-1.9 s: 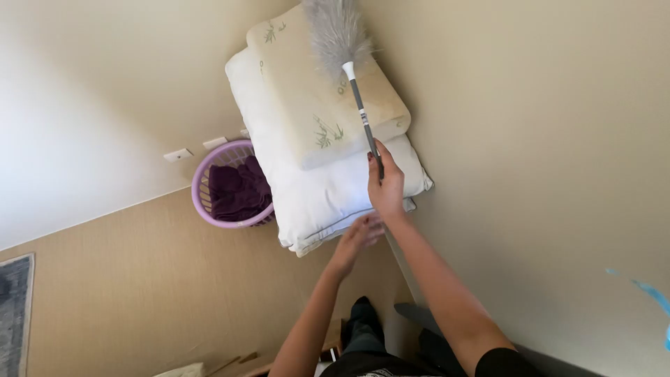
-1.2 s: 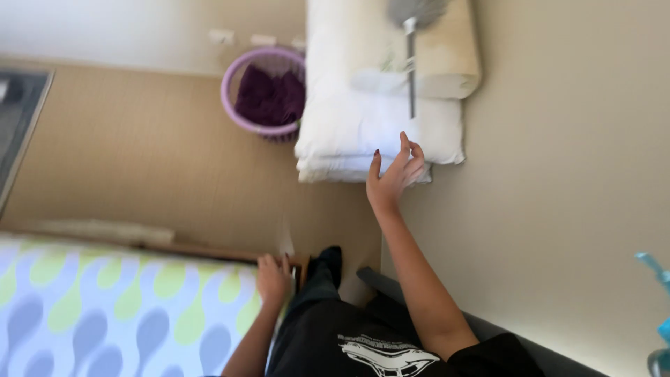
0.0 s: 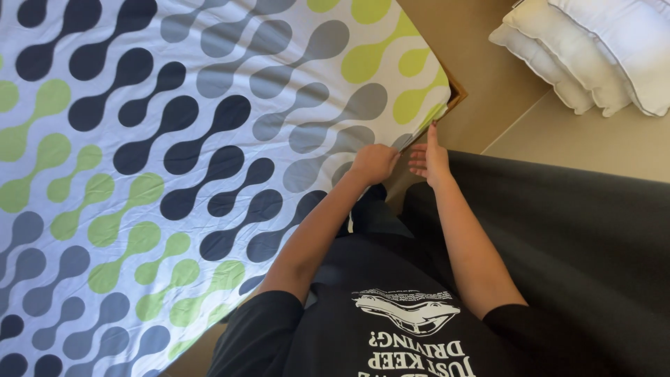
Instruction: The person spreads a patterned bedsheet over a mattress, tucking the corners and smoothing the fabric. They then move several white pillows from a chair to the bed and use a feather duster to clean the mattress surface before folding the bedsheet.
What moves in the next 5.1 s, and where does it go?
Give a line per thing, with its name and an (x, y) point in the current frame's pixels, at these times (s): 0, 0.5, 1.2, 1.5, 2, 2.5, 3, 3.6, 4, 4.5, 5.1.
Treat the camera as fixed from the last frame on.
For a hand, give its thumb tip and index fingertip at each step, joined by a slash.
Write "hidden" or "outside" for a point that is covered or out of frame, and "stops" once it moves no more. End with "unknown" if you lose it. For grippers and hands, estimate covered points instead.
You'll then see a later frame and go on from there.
patterned bedsheet: (188, 157) (182, 138) (203, 93) (245, 98) (276, 93) (281, 104) (291, 94) (179, 162) (179, 178) (175, 206) (129, 262)
left hand: (396, 157)/(391, 160) (385, 182)/(375, 187) (364, 160)/(356, 167) (381, 141)/(356, 153) (438, 137)/(409, 142) (421, 152)/(410, 157) (424, 141)/(412, 177) (260, 179)/(273, 192) (336, 215)/(319, 225) (334, 218)/(329, 232) (197, 288)/(209, 319)
right hand: (434, 126)/(413, 149) (411, 138)/(409, 160) (398, 130)/(401, 154) (461, 105)/(438, 130) (444, 107)/(446, 119) (432, 105)/(432, 127) (431, 94)/(435, 121) (348, 145)/(348, 152) (368, 178)/(375, 176) (378, 161)/(381, 174) (307, 198)/(308, 211)

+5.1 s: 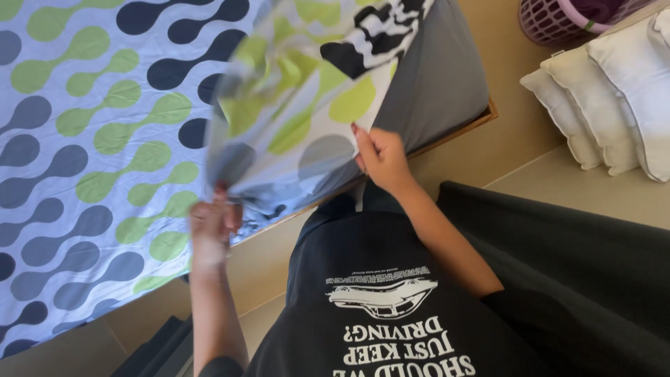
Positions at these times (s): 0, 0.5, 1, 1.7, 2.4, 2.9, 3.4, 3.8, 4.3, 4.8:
patterned bedsheet: (167, 136) (170, 151) (205, 158) (148, 182) (45, 226) outside (53, 200) (74, 186) (82, 191) (14, 250)
left hand: (219, 193)/(221, 230) (272, 148)/(275, 150) (305, 220)/(305, 234) (165, 263)/(203, 254) (71, 327)/(95, 343) outside/(44, 300) (117, 308)/(145, 306) (129, 298)/(148, 290) (92, 285)/(110, 285) (79, 283)/(105, 278)
right hand: (358, 132)/(351, 149) (365, 128)/(361, 138) (310, 173)/(324, 178) (265, 208)/(292, 214) (185, 185)/(194, 174) (148, 211)/(157, 221) (127, 310)/(153, 298) (138, 295)/(178, 288) (149, 246)/(161, 253) outside/(15, 375)

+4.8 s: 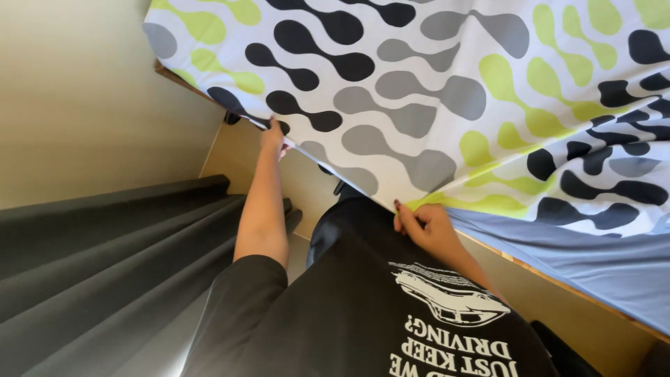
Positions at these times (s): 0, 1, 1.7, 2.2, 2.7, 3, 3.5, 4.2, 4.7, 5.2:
patterned bedsheet: (440, 105) (445, 87) (460, 71) (546, 62) (546, 62) outside outside outside outside outside
left hand: (271, 111)/(281, 127) (236, 97)/(249, 112) (283, 180)/(294, 190) (308, 170)/(315, 190) (216, 77)/(234, 77) (102, 23)/(107, 25) outside outside outside outside
right hand: (399, 207)/(402, 229) (415, 159)/(409, 182) (383, 165)/(381, 182) (425, 116)/(419, 122) (331, 108)/(328, 114) (219, 69)/(211, 75) (107, 13)/(103, 28) outside/(77, 13) outside outside

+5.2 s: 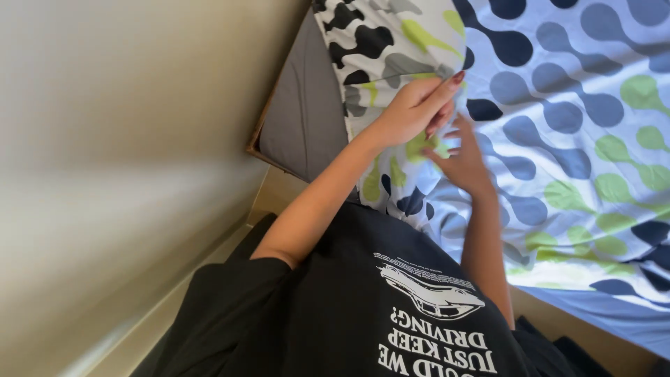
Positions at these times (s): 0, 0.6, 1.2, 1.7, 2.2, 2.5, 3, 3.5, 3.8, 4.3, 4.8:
patterned bedsheet: (523, 147) (547, 169) (661, 198) outside stops
left hand: (454, 82)/(439, 114) (347, 92)/(347, 121) (596, 116)/(573, 109) (432, 212)/(408, 211) (450, 204)/(433, 215) (487, 226)/(465, 220) (626, 370)/outside outside outside outside outside
right hand: (425, 146)/(447, 117) (393, 218)/(408, 227) (624, 278)/(604, 283) (564, 264)/(563, 273) (506, 273)/(489, 267) (561, 317)/(548, 311) outside/(652, 373) outside outside outside outside

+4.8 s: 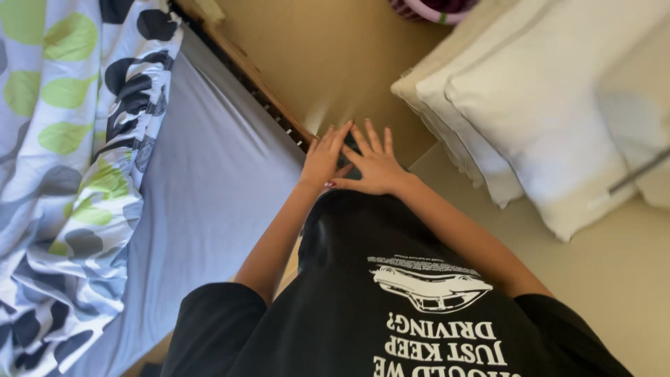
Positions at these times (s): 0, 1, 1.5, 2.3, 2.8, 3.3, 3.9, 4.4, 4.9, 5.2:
white pillow: (560, 115) (560, 115) (560, 115) (560, 115) (560, 115) (560, 115) (560, 115) outside outside outside
left hand: (350, 169)/(347, 123) outside outside outside outside outside outside outside outside outside
right hand: (334, 189)/(338, 141) outside outside outside outside outside outside outside outside outside

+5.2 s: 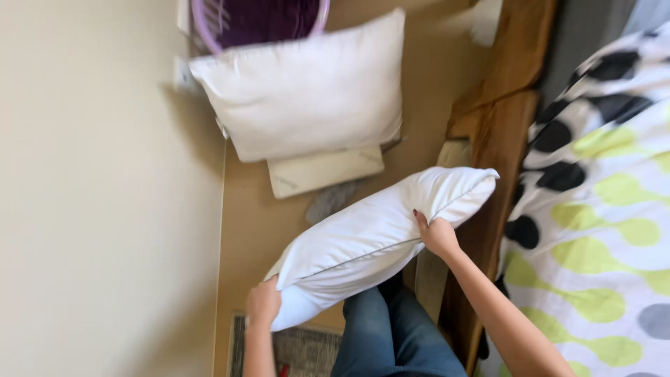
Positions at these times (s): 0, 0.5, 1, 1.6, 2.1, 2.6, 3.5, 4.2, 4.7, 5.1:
white pillow: (366, 241) outside outside outside outside stops
white pillow: (309, 94) (309, 94) (309, 94) (309, 94) (312, 101) (312, 119) outside outside outside outside
left hand: (275, 284)/(281, 277) outside outside outside (307, 64)/(269, 60) (322, 166)/(309, 175) outside outside (312, 2)/(277, 30) (339, 165)/(330, 168)
right hand: (417, 214)/(430, 232) outside outside outside (341, 31)/(339, 12) (328, 86)/(322, 82) unknown

